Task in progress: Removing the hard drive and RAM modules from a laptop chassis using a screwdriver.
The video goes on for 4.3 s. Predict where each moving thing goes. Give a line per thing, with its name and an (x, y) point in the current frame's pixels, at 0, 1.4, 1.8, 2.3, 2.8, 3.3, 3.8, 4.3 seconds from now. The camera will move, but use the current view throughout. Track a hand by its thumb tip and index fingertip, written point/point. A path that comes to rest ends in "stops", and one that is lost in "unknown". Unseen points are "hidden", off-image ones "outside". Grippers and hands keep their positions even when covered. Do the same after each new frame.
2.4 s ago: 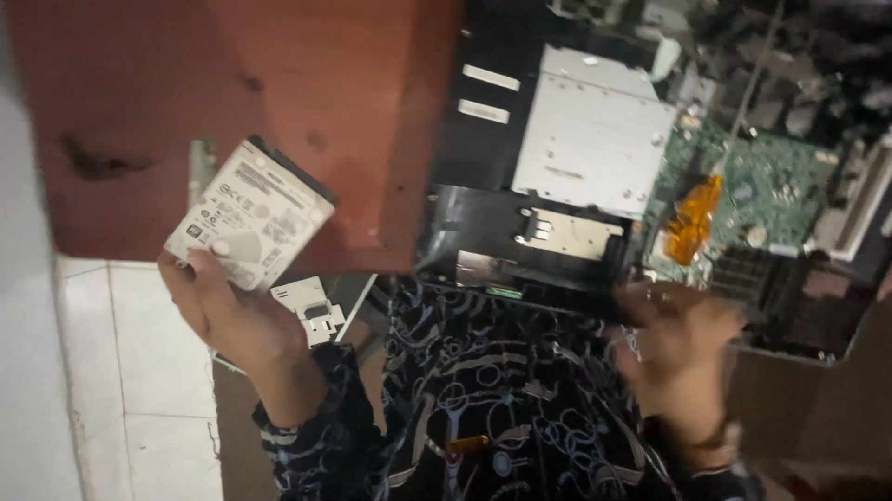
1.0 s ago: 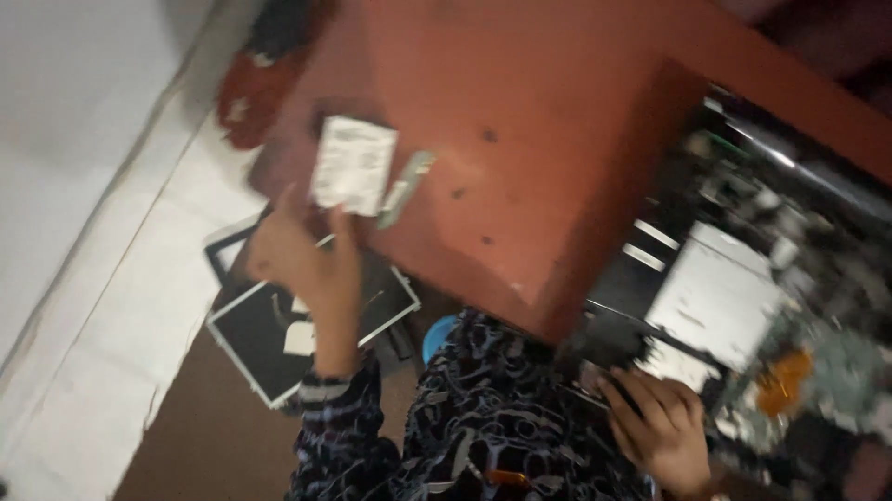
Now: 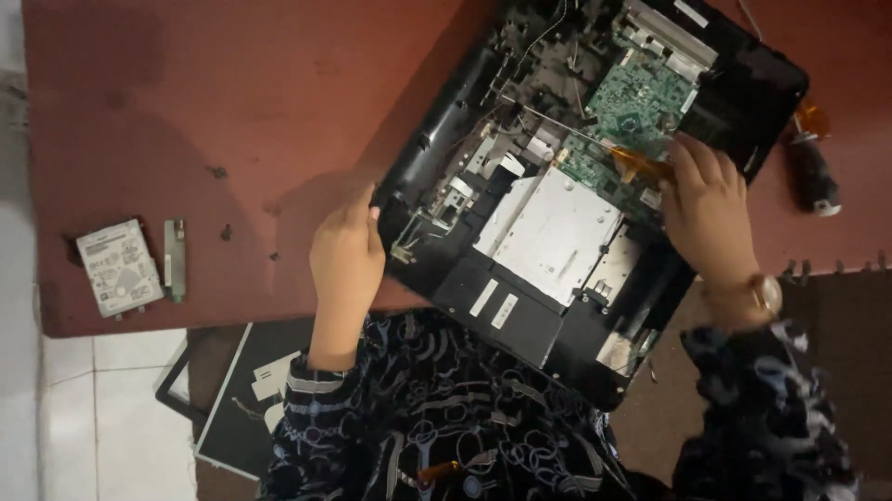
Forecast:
open black laptop chassis: (585, 174) (558, 176) (547, 172) (544, 171) (546, 181) (534, 176) (503, 229) (500, 216)
orange-handled screwdriver: (624, 159) (766, 220) (758, 290) (713, 262) (697, 250) (744, 211) (697, 175) (662, 165)
left hand: (370, 214)/(371, 186) (452, 321)/(445, 311) (436, 272)/(417, 247) (436, 272)/(421, 245) (444, 276)/(427, 251) (438, 272)/(401, 231) (352, 342)/(304, 333) (310, 272)/(293, 274)
right hand: (668, 186)/(669, 145) (780, 257)/(772, 236) (728, 316)/(744, 289) (704, 298)/(725, 276) (703, 290)/(722, 270) (753, 250)/(787, 236) (712, 210)/(720, 185) (708, 201)/(716, 174)

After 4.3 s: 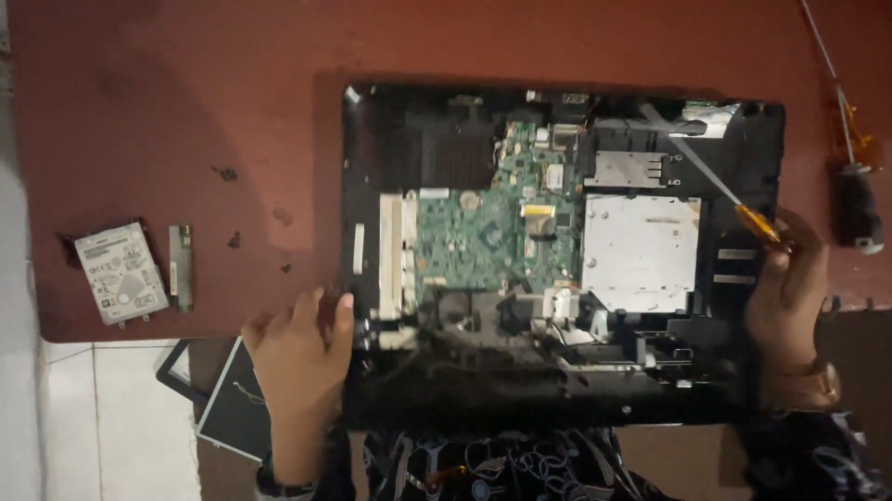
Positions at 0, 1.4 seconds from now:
left hand: (344, 302)/(322, 298) (421, 224)/(420, 193)

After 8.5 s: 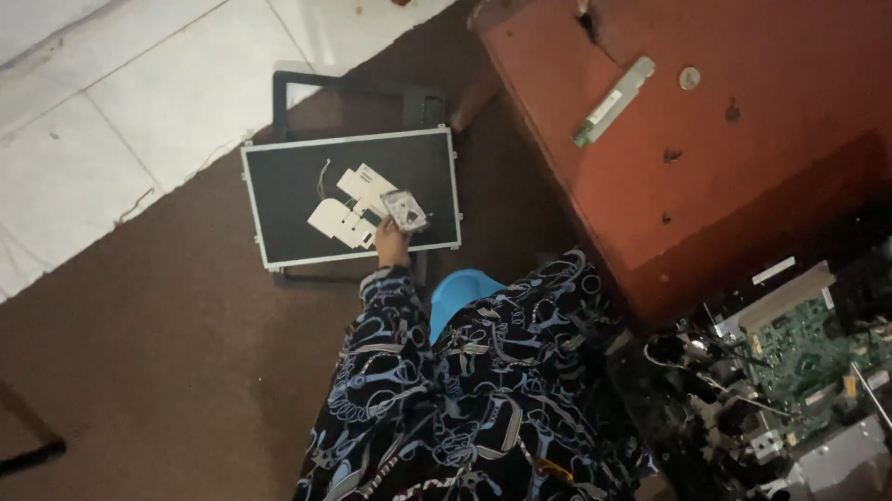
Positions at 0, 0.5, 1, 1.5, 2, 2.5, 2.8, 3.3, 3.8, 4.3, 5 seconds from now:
silver hard drive: (404, 210) (423, 200) stops
open black laptop chassis: (815, 390) (815, 390) (815, 390) (801, 390) (803, 407) stops
orange-handled screwdriver: hidden hidden (872, 451) (857, 458) outside outside outside outside (887, 498) outside outside
left hand: (405, 216)/(389, 205) (366, 186)/(371, 180) (645, 303)/(655, 262) (637, 326)/(649, 289) (766, 324)/(810, 300) (746, 338)/(768, 331) (738, 327)/(767, 316) (791, 328)/(805, 310) (784, 362)/(826, 358) (817, 377)/(816, 385) (808, 363)/(828, 370)

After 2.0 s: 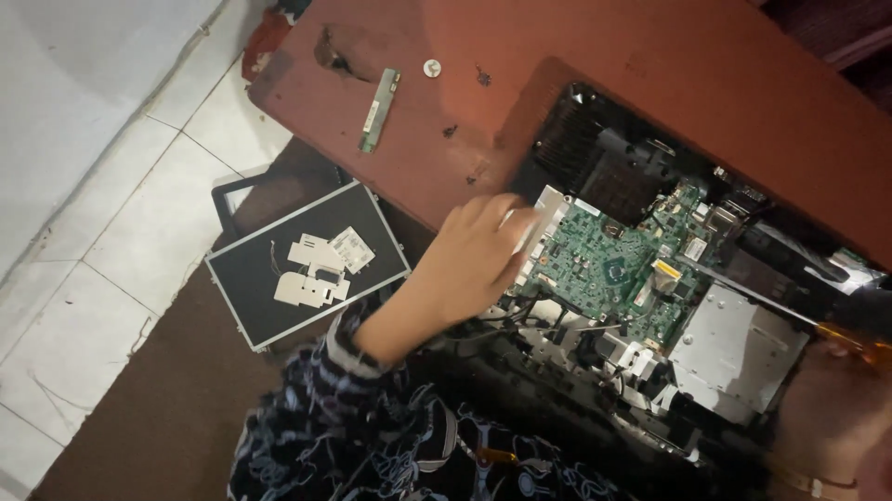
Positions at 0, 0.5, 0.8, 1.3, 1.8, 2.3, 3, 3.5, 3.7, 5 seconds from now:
orange-handled screwdriver: (829, 331) (819, 257) (813, 265) (810, 278) (832, 338) (845, 329) (826, 339) (843, 334) (838, 333) (819, 331)
left hand: (517, 253)/(532, 217) (564, 262)/(583, 245) (561, 254)/(583, 231) (579, 237)/(580, 216) (598, 267)/(627, 246) (618, 269)/(619, 277) (622, 257)/(643, 254) (616, 238)/(615, 260) (618, 241)/(620, 261) (611, 303)/(617, 304)
right hand: (881, 351)/(872, 340) (831, 275)/(860, 265) outside/(867, 276) outside/(861, 290) outside outside outside outside outside outside

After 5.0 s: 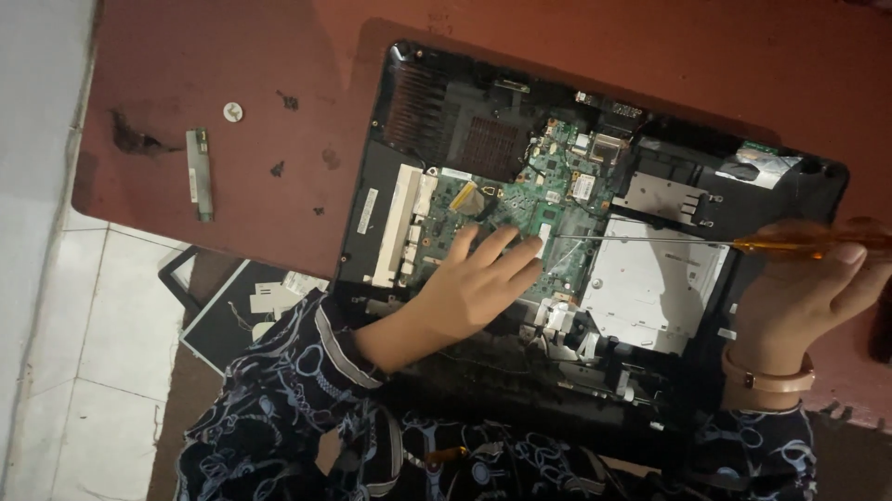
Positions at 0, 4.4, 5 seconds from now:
orange-handled screwdriver: (747, 245) hidden (623, 234)
green RAM module: (544, 239) (170, 188) (170, 188)
left hand: (522, 266)/(528, 266) (348, 314)/(325, 278) (331, 321)/(314, 285)
right hand: (853, 249)/(869, 219) (825, 165)/(810, 187) (626, 159)/(626, 196)

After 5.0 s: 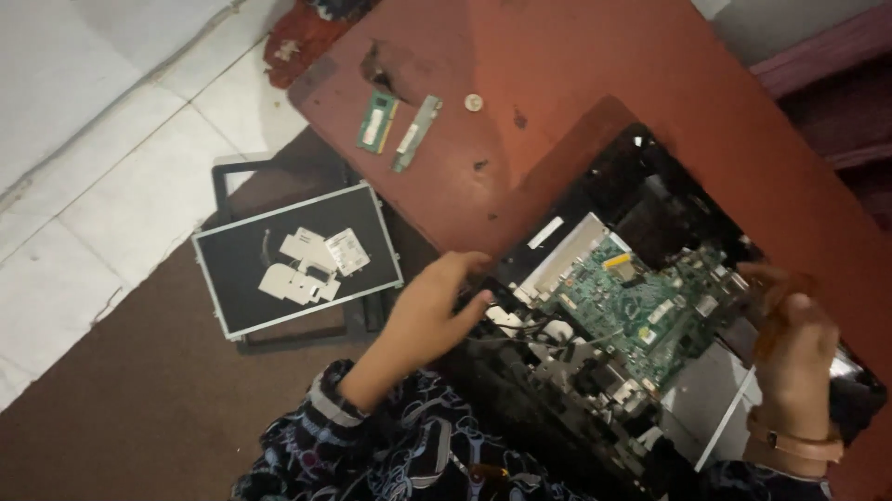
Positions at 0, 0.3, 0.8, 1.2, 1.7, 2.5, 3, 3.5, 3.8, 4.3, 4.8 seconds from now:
open black laptop chassis: (669, 331) (643, 354) (655, 342) (657, 347) (660, 347) (653, 339) (683, 359) stops
orange-handled screwdriver: (764, 345) (778, 352) (798, 362) (811, 368) (819, 372) (783, 348) outside (814, 396) (825, 398) (829, 392) (843, 429)
left hand: (486, 298)/(487, 262) (485, 308)/(492, 285) (486, 308)/(493, 282) (476, 300)/(480, 277) (477, 301)/(481, 279) (476, 286)/(481, 266) (598, 302)/(607, 277) (623, 347)/(651, 330) (622, 348)/(647, 333) (614, 356)/(638, 341) (590, 228)/(620, 213)

